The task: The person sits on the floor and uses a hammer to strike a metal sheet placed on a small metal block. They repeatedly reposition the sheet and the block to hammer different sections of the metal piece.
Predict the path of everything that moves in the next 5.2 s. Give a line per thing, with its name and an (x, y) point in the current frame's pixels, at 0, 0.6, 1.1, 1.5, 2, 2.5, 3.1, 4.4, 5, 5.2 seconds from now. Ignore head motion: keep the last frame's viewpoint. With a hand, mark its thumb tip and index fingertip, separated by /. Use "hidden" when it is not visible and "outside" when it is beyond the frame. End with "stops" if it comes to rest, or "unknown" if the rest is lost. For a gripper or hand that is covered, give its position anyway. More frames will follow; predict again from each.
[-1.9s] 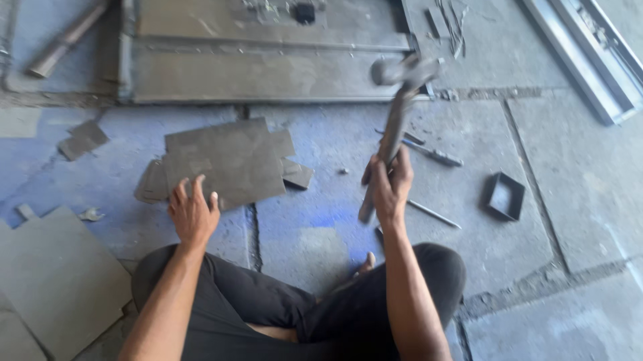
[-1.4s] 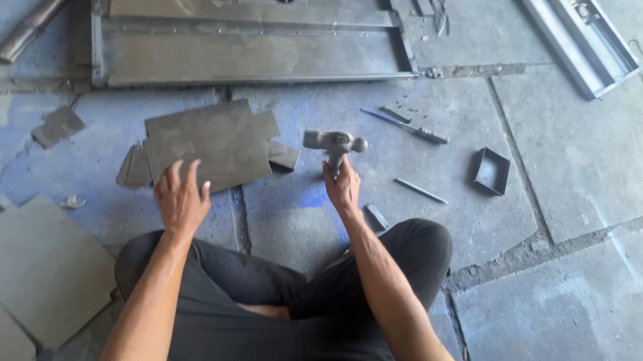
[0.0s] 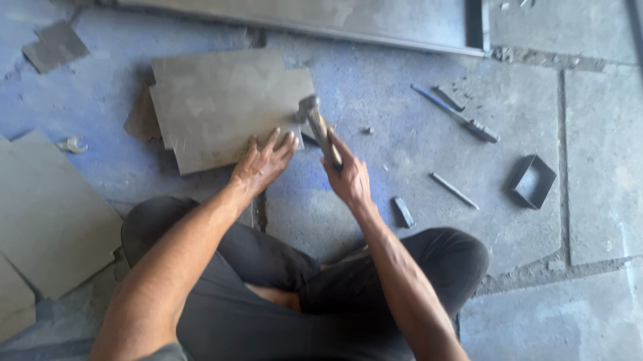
ball-peen hammer: (321, 135) (332, 137) (317, 137) (337, 127) (362, 125) (360, 125) (312, 132) (337, 145) (360, 161) (365, 158)
notched metal sheet with tabs: (229, 108) (228, 133) (231, 138) (234, 137) (239, 126) (218, 105) (213, 107) (199, 102) outside outside
left hand: (278, 159)/(295, 138) (255, 195)/(281, 182) (263, 198)/(283, 186) (269, 158)/(279, 123) (254, 75)/(234, 68) (201, 135)/(189, 125) (199, 136)/(187, 134) (207, 132)/(195, 129) outside outside
right hand: (324, 159)/(335, 127) (331, 163)/(345, 132) (319, 163)/(329, 132) (331, 155)/(349, 125) (355, 148)/(376, 119) (354, 148)/(376, 118) (314, 157)/(324, 127) (328, 157)/(343, 133) (351, 155)/(359, 138) (356, 151)/(361, 139)

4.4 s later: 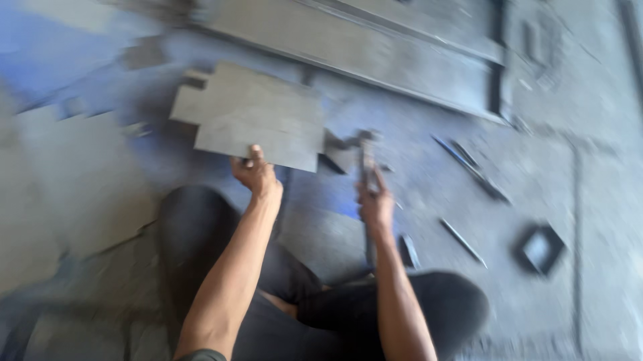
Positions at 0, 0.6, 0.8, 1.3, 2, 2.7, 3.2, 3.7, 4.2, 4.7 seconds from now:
ball-peen hammer: (368, 175) (386, 194) (390, 192) (386, 200) (393, 193) (363, 161) (352, 159) (350, 166) (352, 168) (353, 160)
notched metal sheet with tabs: (256, 115) outside outside outside hidden hidden hidden hidden hidden hidden
light grey metal sheet with tabs: (88, 180) (88, 180) (88, 180) (88, 180) (279, 120) (268, 140) (267, 137) (268, 139) (271, 141) (273, 146)
left hand: (256, 142)/(246, 138) outside (17, 321)/(11, 312) (122, 220)/(122, 239) (233, 168)/(220, 167) (229, 155)/(224, 149) (227, 151)/(220, 142) (228, 153)/(220, 144) (230, 154)/(225, 145) (233, 157)/(229, 147)
right hand: (357, 185)/(374, 166) (379, 187)/(388, 173) (383, 185)/(389, 175) (384, 188)/(385, 180) (388, 189)/(410, 173) (358, 186)/(377, 159) (351, 181)/(363, 156) (348, 189)/(359, 161) (350, 196)/(361, 169) (349, 185)/(360, 156)

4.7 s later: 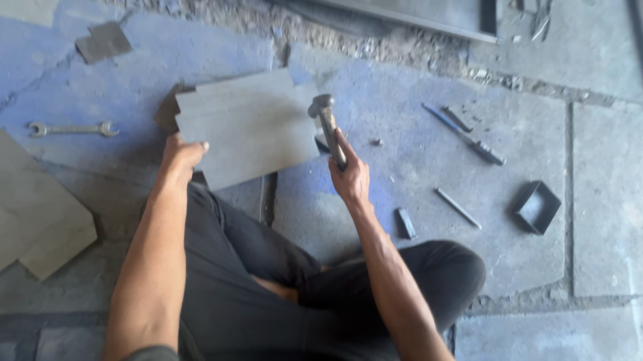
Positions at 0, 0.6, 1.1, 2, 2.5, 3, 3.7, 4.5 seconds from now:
ball-peen hammer: (332, 133) (342, 143) (345, 145) (338, 137) (342, 140) (342, 141) (353, 142) (355, 160)
light grey metal sheet with tabs: (248, 128) (263, 135) (268, 139) (348, 168) (341, 175) (337, 180) (266, 93) (254, 91)
left hand: (207, 145)/(201, 134) (219, 145)/(213, 133) (219, 134)/(201, 112) (310, 149)/(301, 151) (300, 154)/(291, 155) (297, 158)/(289, 158) (302, 136)/(295, 136) (277, 135)/(269, 133)
right hand: (331, 161)/(339, 129) (344, 171)/(352, 141) (344, 169)/(355, 141) (336, 163)/(345, 134) (342, 165)/(352, 136) (344, 165)/(353, 137) (353, 168)/(365, 140) (345, 171)/(361, 147)

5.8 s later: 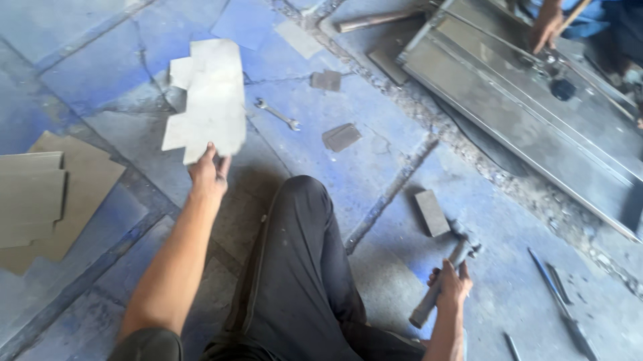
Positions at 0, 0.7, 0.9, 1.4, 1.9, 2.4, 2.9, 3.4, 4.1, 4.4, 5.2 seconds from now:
ball-peen hammer: (447, 273) (466, 276) (466, 268) (432, 217) (445, 215) (443, 221) (446, 229) (446, 230) (439, 227) (436, 225) (432, 233)
long notched metal sheet: (209, 102) (398, 190) (393, 189) (396, 193) (395, 190) (394, 190) (384, 200) (389, 198) (400, 195) (407, 195) (417, 189)
left hand: (212, 143)/(206, 139) (345, 223)/(373, 220) (340, 235)/(367, 229) (344, 248)/(367, 236) (346, 244)/(366, 233) (339, 244)/(363, 234) (321, 250)/(350, 242) (327, 249)/(355, 239) (344, 247)/(366, 237) (343, 246)/(368, 238) (356, 232)/(384, 226)
right hand: (445, 260)/(456, 255) (463, 265)/(470, 267) (459, 258)/(480, 257) (428, 236)/(445, 221) (434, 236)/(454, 222) (434, 239)/(454, 226) (434, 246)/(455, 234) (435, 246)/(453, 233) (429, 245)/(447, 229) (425, 245)/(444, 229) (423, 248)/(442, 232)

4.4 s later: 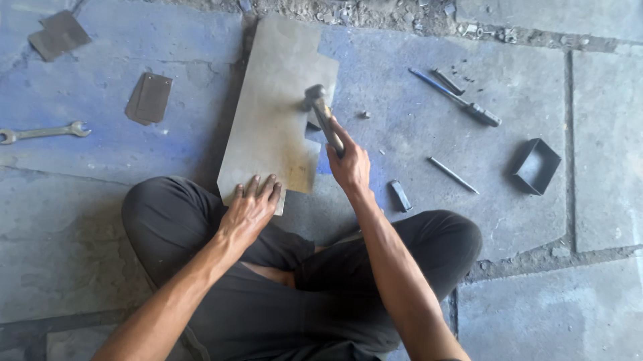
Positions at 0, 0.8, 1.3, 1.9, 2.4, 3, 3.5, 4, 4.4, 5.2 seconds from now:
ball-peen hammer: (325, 122) (326, 135) (338, 133) (333, 130) (330, 121) (360, 123) (401, 121) (395, 150) (364, 162) (348, 177)
long notched metal sheet: (278, 110) (283, 96) (282, 81) (297, 59) (297, 48) (284, 130) (306, 127) (232, 63) (225, 68) (178, 61)
small metal nut: (365, 114) (365, 114) (365, 114) (365, 114) (365, 114) (365, 114) (365, 114) (365, 114) (372, 121) (386, 133)
left hand: (258, 212)/(274, 186) (261, 186)/(281, 161) (260, 172)/(279, 149) (281, 136)/(301, 107) (289, 122)/(302, 98) (271, 214)/(286, 183) (283, 189)/(297, 168) (199, 168)/(189, 159) (221, 160)/(209, 150) (214, 166)/(192, 156)
right hand: (329, 150)/(335, 120) (329, 155)/(335, 126) (341, 156)/(349, 126) (339, 157)/(347, 129) (334, 150)/(341, 120) (354, 147)/(370, 118) (389, 139)/(410, 114) (390, 138)/(405, 119) (361, 144)/(365, 139) (383, 129)/(386, 128)

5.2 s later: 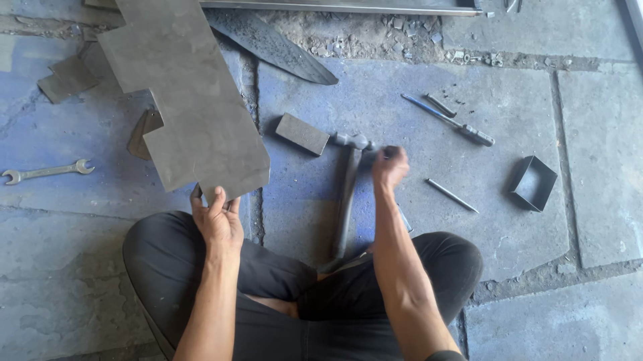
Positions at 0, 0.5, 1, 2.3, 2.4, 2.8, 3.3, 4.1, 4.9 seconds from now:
ball-peen hammer: (348, 191) (348, 191) (348, 191) (348, 191) (348, 191) (357, 190) (381, 213) (342, 212) (350, 248)
long notched metal sheet: (191, 90) (183, 103) (193, 141) (186, 138) (186, 138) (186, 138) (186, 138) (186, 138) (199, 118)
thin steel punch: (451, 196) (451, 196) (451, 196) (290, 176) (278, 175) (257, 152) (284, 156) (305, 169) (309, 112)
small metal nut: (388, 152) (295, 175) hidden hidden hidden hidden hidden hidden hidden
left hand: (222, 187)/(200, 178) (245, 195)/(222, 188) (276, 205)/(272, 202) (318, 218)/(319, 199) (292, 197)/(305, 199) (271, 160)/(264, 150) (288, 163)/(288, 157) (299, 176)/(300, 167) (312, 120)/(311, 111)
right hand: (385, 149)/(388, 148) (297, 184)/(294, 172) (348, 168)/(346, 158) (368, 177)/(366, 170) (343, 183)/(346, 173) (351, 196)/(362, 191) (379, 255)/(396, 217) (362, 263)/(361, 220) (345, 255)/(353, 226)

